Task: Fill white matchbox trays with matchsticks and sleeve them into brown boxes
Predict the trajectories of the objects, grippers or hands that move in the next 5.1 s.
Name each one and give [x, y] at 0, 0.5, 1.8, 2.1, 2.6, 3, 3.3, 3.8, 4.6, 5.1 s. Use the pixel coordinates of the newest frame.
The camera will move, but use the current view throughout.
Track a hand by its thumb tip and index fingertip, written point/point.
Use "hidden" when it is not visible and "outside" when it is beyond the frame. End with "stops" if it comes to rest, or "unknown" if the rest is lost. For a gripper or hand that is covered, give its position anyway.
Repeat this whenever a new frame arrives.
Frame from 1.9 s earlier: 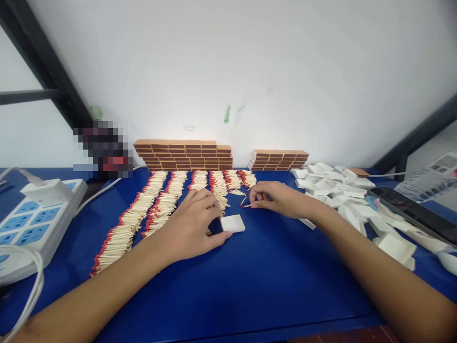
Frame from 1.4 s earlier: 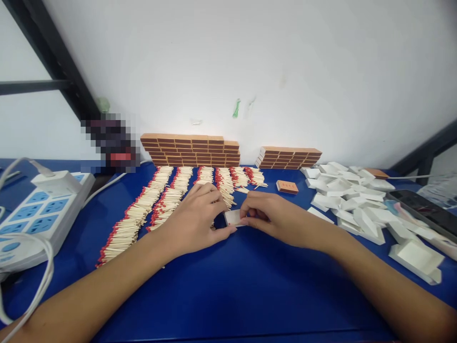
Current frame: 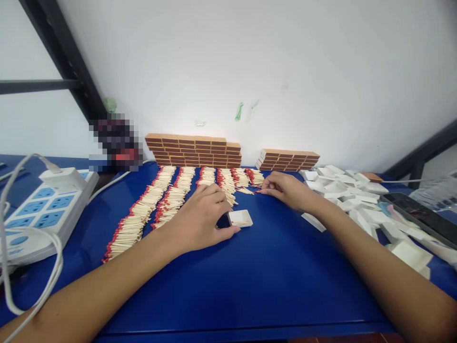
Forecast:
red-tipped matchstick: hidden hidden hidden [264, 196] [264, 196] [264, 198] [262, 198] [240, 221] hidden hidden
right hand: [261, 189]/[265, 193] [262, 193]/[268, 196] [271, 202]/[277, 206] [268, 190]/[271, 193] [269, 188]/[271, 191] [266, 196]/[272, 199] [262, 198]/[271, 202] [244, 215]/[251, 220] [246, 193]/[249, 195] [253, 195]/[257, 200]

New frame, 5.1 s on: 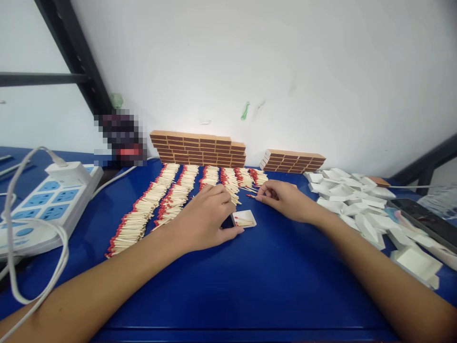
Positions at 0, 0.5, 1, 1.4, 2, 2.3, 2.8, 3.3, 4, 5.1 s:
right hand: [257, 196]/[261, 201] [257, 198]/[260, 202] [256, 196]/[259, 200] [256, 196]/[259, 201] [263, 193]/[263, 195] [261, 194]/[261, 196] [248, 190]/[247, 191] [257, 193]/[259, 198] [258, 193]/[260, 195] [261, 191]/[260, 195]

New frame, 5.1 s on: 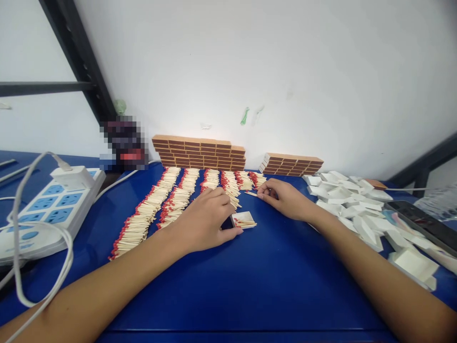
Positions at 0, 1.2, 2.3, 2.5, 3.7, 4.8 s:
right hand: [261, 194]/[260, 197] [254, 204]/[258, 210] [262, 196]/[266, 200] [266, 192]/[269, 196] [273, 193]/[274, 193] [270, 190]/[270, 192]

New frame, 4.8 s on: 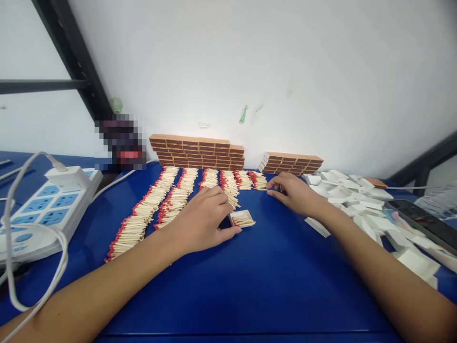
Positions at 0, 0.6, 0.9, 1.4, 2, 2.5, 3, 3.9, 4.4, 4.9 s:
red-tipped matchstick: [262, 189] [257, 195] [241, 213] [240, 218] hidden hidden hidden hidden hidden hidden
red-tipped matchstick: hidden hidden hidden hidden hidden [248, 194] [247, 196] [247, 193] [244, 209] hidden
right hand: [269, 190]/[269, 191] [263, 194]/[265, 198] [249, 210]/[249, 217] [248, 216]/[252, 221] [249, 190]/[249, 191] [254, 194]/[257, 198] [252, 196]/[255, 200] [252, 195]/[254, 197] [248, 204]/[252, 209] [260, 198]/[273, 202]

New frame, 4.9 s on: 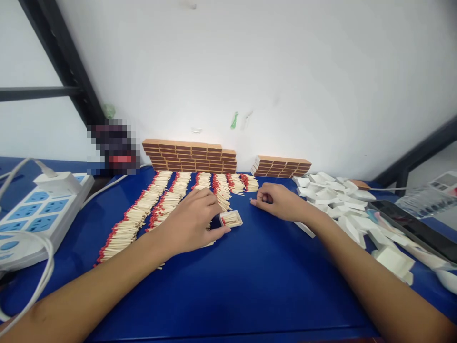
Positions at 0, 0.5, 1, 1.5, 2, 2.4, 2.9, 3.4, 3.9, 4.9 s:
red-tipped matchstick: hidden hidden hidden [236, 194] [239, 197] [226, 217] hidden hidden hidden hidden
red-tipped matchstick: hidden hidden hidden hidden hidden hidden [236, 192] [236, 192] [237, 192] [232, 210]
right hand: [251, 201]/[263, 205] [256, 200]/[258, 202] [257, 202]/[260, 201] [240, 195]/[242, 199] [243, 196]/[245, 198] [234, 213]/[234, 217] [240, 195]/[242, 197] [241, 193]/[241, 195] [241, 193]/[242, 195] [238, 207]/[239, 211]

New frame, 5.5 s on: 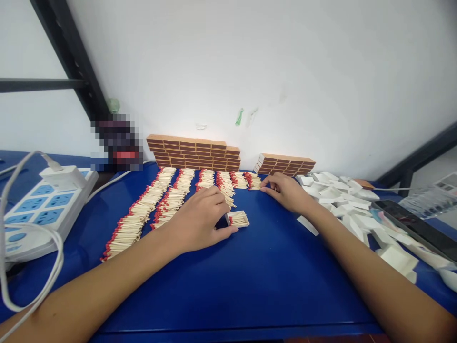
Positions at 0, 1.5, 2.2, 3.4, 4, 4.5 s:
red-tipped matchstick: [256, 189] [248, 197] hidden hidden hidden hidden
red-tipped matchstick: hidden hidden [255, 188] [238, 209] hidden hidden
right hand: [262, 188]/[262, 190] [251, 195]/[255, 199] [259, 188]/[260, 190] [245, 206]/[248, 211] [249, 193]/[242, 191] [246, 192]/[248, 196]

